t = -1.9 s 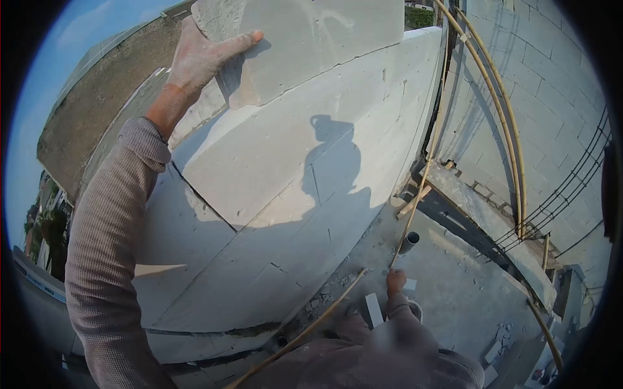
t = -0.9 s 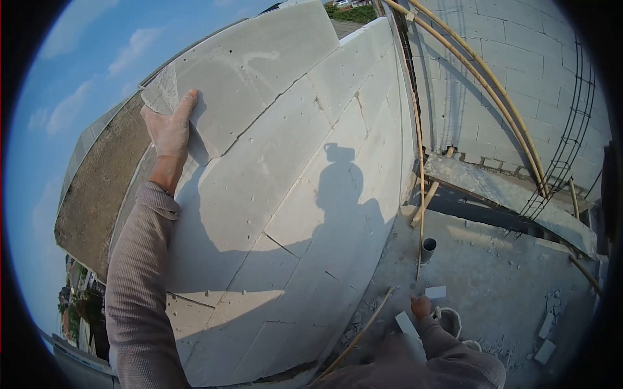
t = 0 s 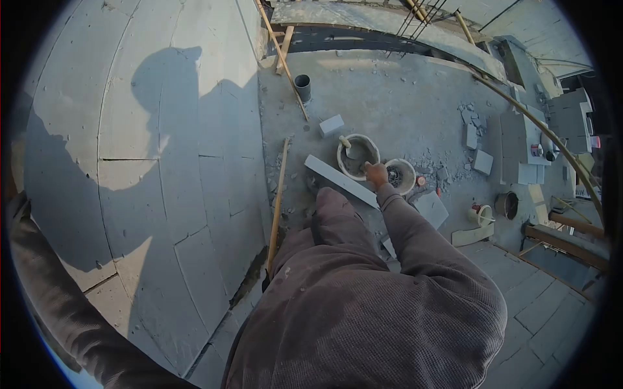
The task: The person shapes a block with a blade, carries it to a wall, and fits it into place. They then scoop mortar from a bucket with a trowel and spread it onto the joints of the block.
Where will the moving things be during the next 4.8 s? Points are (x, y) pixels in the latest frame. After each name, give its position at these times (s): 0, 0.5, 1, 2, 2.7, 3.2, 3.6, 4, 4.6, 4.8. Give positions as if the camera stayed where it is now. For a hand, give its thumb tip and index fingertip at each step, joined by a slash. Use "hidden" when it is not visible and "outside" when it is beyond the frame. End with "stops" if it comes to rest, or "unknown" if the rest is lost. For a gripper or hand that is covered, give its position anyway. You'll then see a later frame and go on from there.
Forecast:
white mortar bucket: (357, 157) (357, 157) (357, 157) (344, 153) (319, 168) (319, 165) (325, 168) (317, 191) (316, 210) (313, 209)
wooden-handled trowel: (350, 149) (350, 149) (344, 141) (364, 170) (338, 160) (335, 189) (349, 184) (340, 172) hidden hidden
right hand: (367, 166)/(370, 174) (380, 224)/(386, 228) (340, 142)/(341, 131) (372, 172)/(374, 165) (345, 165)/(345, 162) (338, 187)/(344, 188) (353, 179)/(356, 186) (360, 176)/(356, 174) unknown

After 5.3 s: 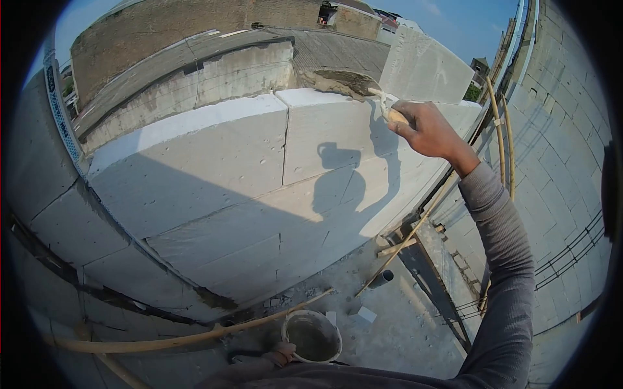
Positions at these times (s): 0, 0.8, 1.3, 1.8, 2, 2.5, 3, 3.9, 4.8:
white mortar bucket: (311, 337) (310, 337) (324, 339) (354, 336) (367, 341) (367, 345) (341, 340) (317, 332) (322, 335)
wooden-handled trowel: (362, 89) (290, 107) (254, 153) (383, 338) (372, 339) (360, 363) (370, 317) (140, 145) (141, 134)
left hand: (292, 355)/(292, 352) (288, 351)/(288, 352) (302, 352)/(301, 352) (328, 342)/(328, 336) (341, 341)/(344, 333) (343, 345)/(347, 336) (320, 346)/(319, 343) (294, 346)/(295, 345) (298, 347)/(297, 347)
right hand: (391, 126)/(396, 120) (333, 158)/(333, 131) (299, 203)/(296, 177) (400, 355)/(402, 352) (383, 356)/(383, 355) (370, 376)/(369, 374) (399, 335)/(392, 328) (191, 190)/(191, 159) (217, 187)/(199, 146)

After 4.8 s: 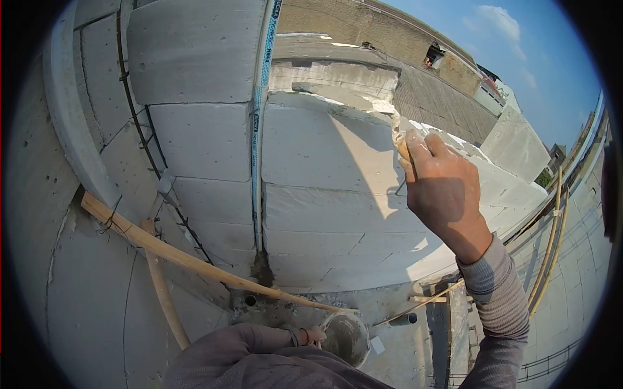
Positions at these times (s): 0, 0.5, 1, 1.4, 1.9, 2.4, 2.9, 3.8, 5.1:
white mortar bucket: (344, 339) (347, 338) (350, 341) (362, 342) (377, 350) (373, 340) (355, 340) (351, 335) (350, 332)
wooden-handled trowel: (370, 107) (375, 110) (464, 217) (398, 350) (366, 359) (380, 360) (483, 153) (465, 144) (426, 279)
left hand: (317, 342)/(316, 341) (319, 340)/(319, 339) (331, 337)/(330, 337) (339, 336)/(341, 334) (359, 339)/(361, 336) (350, 336)/(352, 332) (331, 337)/(330, 336) (329, 331)/(327, 330) (329, 327)/(327, 326)
right hand: (413, 166)/(412, 138) (409, 141)/(407, 138) (476, 272)/(484, 258) (398, 372)/(400, 372) (367, 374)/(367, 374) (389, 380)/(386, 380) (499, 205)/(504, 190) (490, 151)/(482, 164) (438, 308)/(434, 306)

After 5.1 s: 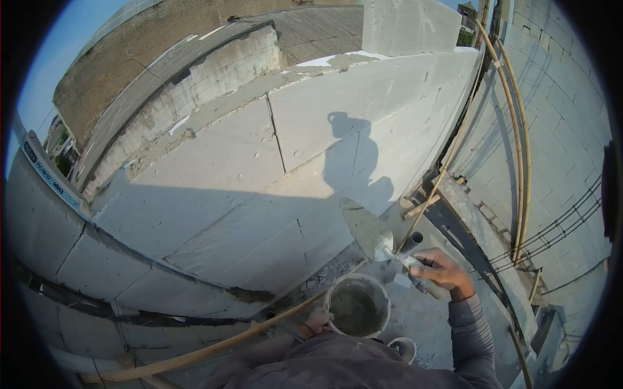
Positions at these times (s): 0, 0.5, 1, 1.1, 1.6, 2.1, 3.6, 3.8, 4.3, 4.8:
white mortar bucket: (356, 306) (370, 314) (390, 321) (390, 322) (382, 326) (366, 322) (364, 305) (365, 303) (359, 305) (358, 305)
wooden-handled trowel: (380, 243) (398, 306) (398, 316) (392, 317) (375, 340) (397, 310) (322, 108) (298, 104) (292, 77) (355, 65)
left hand: (333, 315)/(333, 314) (346, 320)/(347, 314) (369, 320)/(372, 312) (370, 322)/(373, 313) (360, 325)/(364, 316) (344, 328)/(343, 325) (346, 311)/(343, 314) (345, 312)/(343, 314) (339, 312)/(339, 309) (339, 313)/(338, 314)
right hand: (412, 270)/(407, 266) (417, 323)/(419, 319) (411, 319)/(411, 316) (405, 322)/(405, 320) (393, 346)/(395, 344) (423, 321)/(423, 305) (372, 91)/(381, 76) (343, 96)/(356, 84) (335, 52)/(339, 29) (400, 54)/(424, 35)

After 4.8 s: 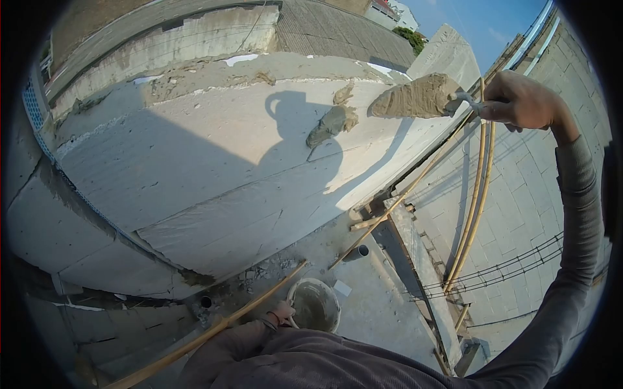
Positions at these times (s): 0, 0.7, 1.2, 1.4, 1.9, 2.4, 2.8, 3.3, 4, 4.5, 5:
white mortar bucket: (313, 306) (296, 331) (281, 338) (276, 343) (274, 341) (271, 339) (270, 340) (271, 340) (286, 335) stops
wooden-handled trowel: (436, 98) (327, 171) (290, 198) (289, 182) (284, 201) (269, 207) (279, 198) (294, 182) (329, 147) (358, 152) (323, 205)
left hand: (295, 312)/(292, 312) (278, 347)/(275, 342) (275, 354)/(271, 349) (274, 356)/(269, 348) (271, 355)/(268, 351) (268, 354)/(265, 350) (266, 353)/(263, 349) (267, 352)/(263, 346) (271, 354)/(268, 347) stops
right hand: (483, 115)/(497, 108) (339, 205)/(328, 195) (290, 243)/(287, 234) (281, 227)/(287, 218) (293, 240)/(283, 235) (290, 245)/(282, 241) (296, 241)/(293, 233) (303, 238)/(303, 224) (326, 188)/(334, 175) (368, 198)/(371, 186) (339, 239)/(342, 229)

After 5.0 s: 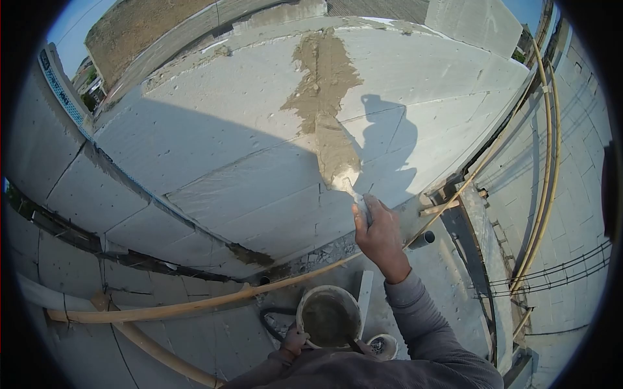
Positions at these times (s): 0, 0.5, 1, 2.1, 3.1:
white mortar bucket: (329, 317) (332, 317) (332, 317) (334, 311) (372, 301)
wooden-handled trowel: (342, 170) (359, 173) (345, 153) (377, 89) (477, 163)
left hand: (309, 334)/(308, 331) (310, 335)/(309, 328) (312, 333)/(310, 329) (314, 324)/(314, 322) (347, 303)/(349, 302)
right hand: (358, 209)/(365, 198) (375, 216)/(384, 206) (373, 176)/(375, 162) (398, 139)/(401, 126) (512, 195)/(506, 217)

